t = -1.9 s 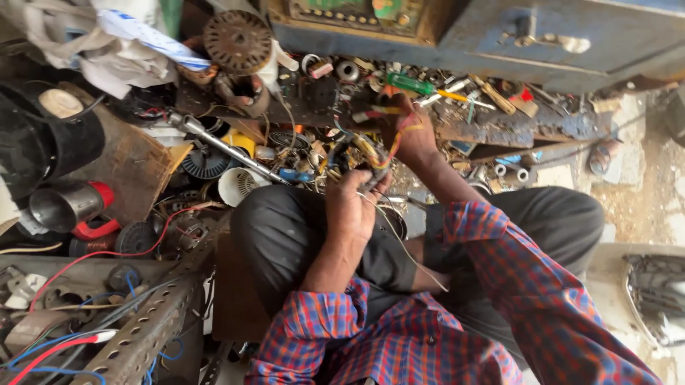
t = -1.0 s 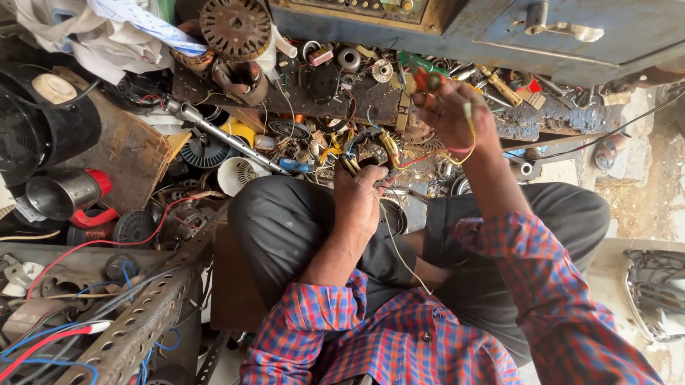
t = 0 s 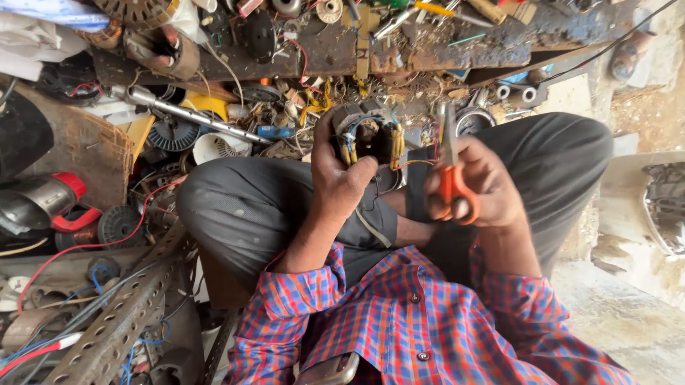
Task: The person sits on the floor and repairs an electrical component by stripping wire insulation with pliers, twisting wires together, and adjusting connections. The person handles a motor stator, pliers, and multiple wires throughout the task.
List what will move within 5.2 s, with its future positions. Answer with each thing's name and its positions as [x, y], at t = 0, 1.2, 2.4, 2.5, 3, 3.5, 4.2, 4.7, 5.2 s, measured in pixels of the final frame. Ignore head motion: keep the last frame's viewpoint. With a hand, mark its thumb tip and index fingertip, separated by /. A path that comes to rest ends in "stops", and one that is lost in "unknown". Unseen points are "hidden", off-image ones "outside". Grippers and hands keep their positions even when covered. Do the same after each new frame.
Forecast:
motor stator with wire leads: [367, 134] [353, 130] [376, 130] [376, 131] [379, 137] [378, 143] [373, 139] [359, 129] [351, 124]
orange-handled scissors: [451, 176] [419, 187] [417, 168] [417, 169] [454, 190] [437, 151] [426, 159] [423, 179] [459, 152]
left hand: [370, 156]/[352, 107] [354, 156]/[326, 109] [374, 154]/[351, 106] [372, 155]/[352, 107] [377, 163]/[370, 115] [375, 164]/[361, 117] [375, 163]/[360, 116] [364, 157]/[348, 113] [360, 152]/[344, 114]
right hand: [469, 209]/[452, 155] [447, 216]/[418, 178] [413, 189]/[418, 145] [417, 186]/[419, 146] [462, 221]/[438, 172] [421, 175]/[440, 126] [413, 177]/[427, 128] [426, 211]/[415, 162] [444, 176]/[460, 128]

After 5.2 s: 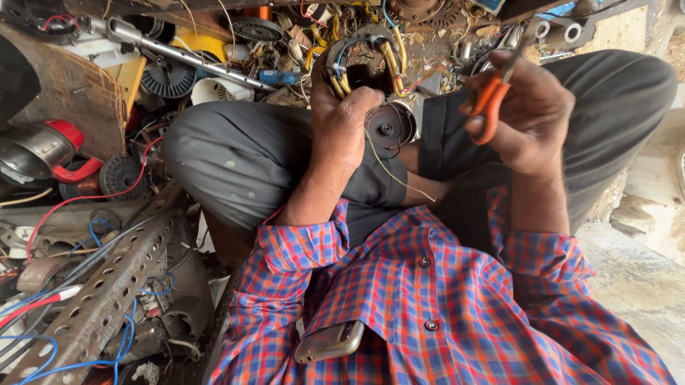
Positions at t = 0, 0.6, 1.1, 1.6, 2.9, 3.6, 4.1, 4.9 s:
motor stator with wire leads: [364, 61] [375, 56] [347, 41] [370, 50] [369, 63] [364, 63] stops
orange-handled scissors: [497, 90] [498, 52] [446, 17] outside outside hidden hidden hidden
left hand: [374, 94]/[356, 49] [385, 89]/[367, 34] [372, 67]/[352, 37] [381, 84]/[358, 34] [376, 94]/[354, 46] [373, 94]/[350, 45] [369, 92]/[326, 42] [370, 98]/[338, 48]
right hand: [472, 122]/[497, 62] [476, 65]/[514, 46] outside [415, 22]/[405, 11] [424, 70]/[422, 54] [409, 76]/[417, 73] [413, 90]/[415, 82] [411, 89]/[413, 79]

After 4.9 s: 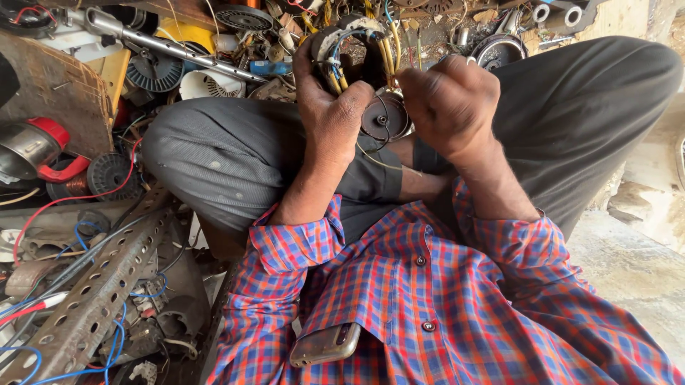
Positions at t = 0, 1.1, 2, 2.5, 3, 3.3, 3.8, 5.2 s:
motor stator with wire leads: [354, 53] [363, 58] [363, 53] [360, 53] [356, 55] [359, 58] [366, 55] [374, 57]
left hand: [361, 90]/[327, 37] [369, 89]/[333, 31] [370, 80]/[327, 21] [367, 83]/[327, 23] [361, 85]/[331, 30] [365, 87]/[337, 29] [370, 92]/[339, 27] [373, 92]/[343, 31]
right hand: [404, 80]/[406, 70] [414, 84]/[421, 77] [420, 68]/[415, 83] [404, 84]/[412, 77] [402, 82]/[405, 80] [411, 79]/[410, 78] [420, 77]/[420, 82] [427, 61]/[438, 64]

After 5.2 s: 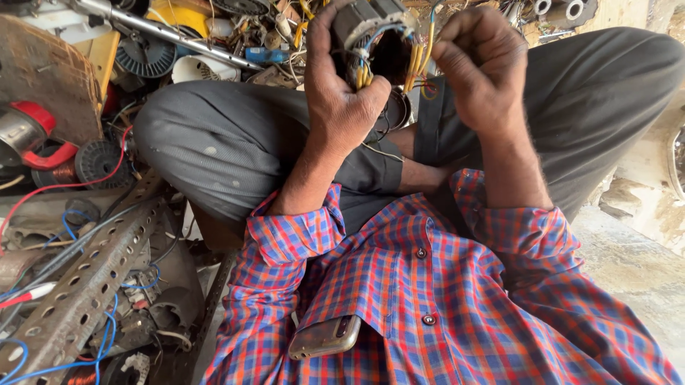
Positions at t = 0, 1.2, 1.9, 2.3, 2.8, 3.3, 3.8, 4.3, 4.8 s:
motor stator with wire leads: [378, 41] [406, 40] [395, 56] [379, 65] [381, 60] [382, 53] [376, 52] [375, 51] [368, 47]
left hand: [375, 77]/[347, 11] [413, 64]/[394, 26] [398, 87]/[381, 33] [380, 95]/[361, 37] [385, 91]/[363, 35] [388, 83]/[365, 29] [380, 87]/[365, 34] [380, 85]/[362, 32] [374, 84]/[360, 43]
right hand: [433, 45]/[445, 48] outside [454, 56]/[446, 38] [421, 68]/[423, 56] [445, 57]/[453, 51] [518, 15]/[522, 12] [492, 36]/[488, 7] [443, 61]/[437, 49] [439, 79]/[434, 75]

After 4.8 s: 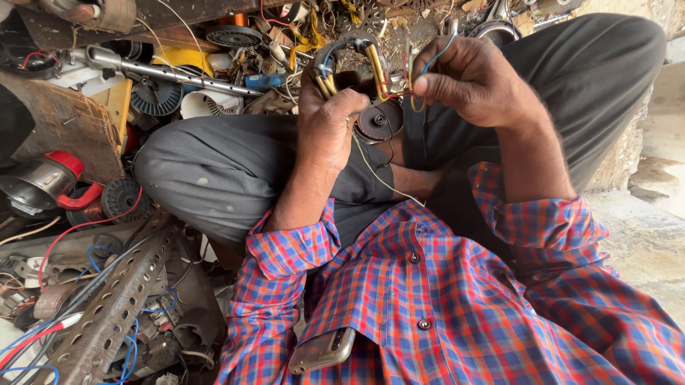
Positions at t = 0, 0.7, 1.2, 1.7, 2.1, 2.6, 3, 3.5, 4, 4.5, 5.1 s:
motor stator with wire leads: [349, 65] [351, 72] [352, 71] [355, 73] [356, 73] [353, 71] [351, 69] [347, 69] [346, 69] [348, 71] [361, 75]
left hand: [359, 99]/[341, 62] [360, 102]/[351, 74] [360, 99]/[351, 76] [363, 104]/[349, 73] [364, 105]/[354, 73] [364, 107]/[352, 68] [360, 103]/[328, 51] [359, 100]/[327, 50] [357, 97]/[337, 55] [361, 97]/[343, 56] [369, 106]/[349, 52]
right hand: [418, 88]/[414, 84] [426, 100]/[418, 92] [425, 98]/[420, 90] [445, 56]/[436, 76] [446, 51]/[431, 51] [440, 46]/[441, 54] [409, 84]/[421, 74] [380, 108]/[387, 92] [394, 107]/[404, 96] [385, 110]/[400, 83] [397, 109]/[406, 106]

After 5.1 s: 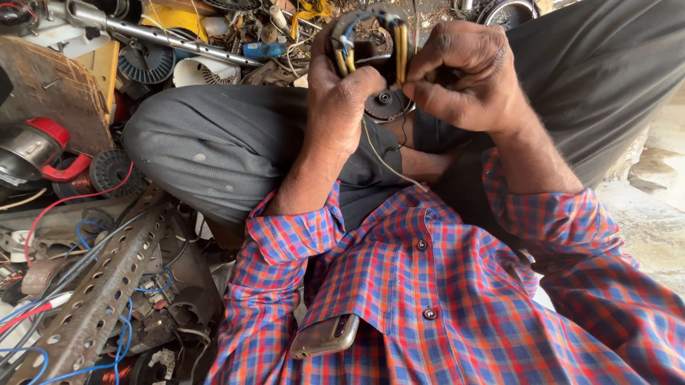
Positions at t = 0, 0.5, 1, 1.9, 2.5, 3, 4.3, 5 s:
motor stator with wire leads: [370, 45] [365, 26] [375, 9] [356, 7] [343, 15] [346, 8] [355, 10] [350, 40]
orange-handled scissors: hidden outside outside outside [414, 99] [414, 100] [418, 99] [409, 99]
left hand: [377, 80]/[358, 17] [378, 53]/[356, 19] [390, 37]/outside [375, 42]/outside [360, 46]/[348, 20] [367, 44]/[350, 20] [372, 46]/[351, 19] [367, 63]/[373, 50]
right hand: [409, 84]/[419, 81] outside outside outside [427, 137]/[396, 86] [429, 135]/[400, 86] [428, 128]/[403, 75] [406, 127]/[391, 84]

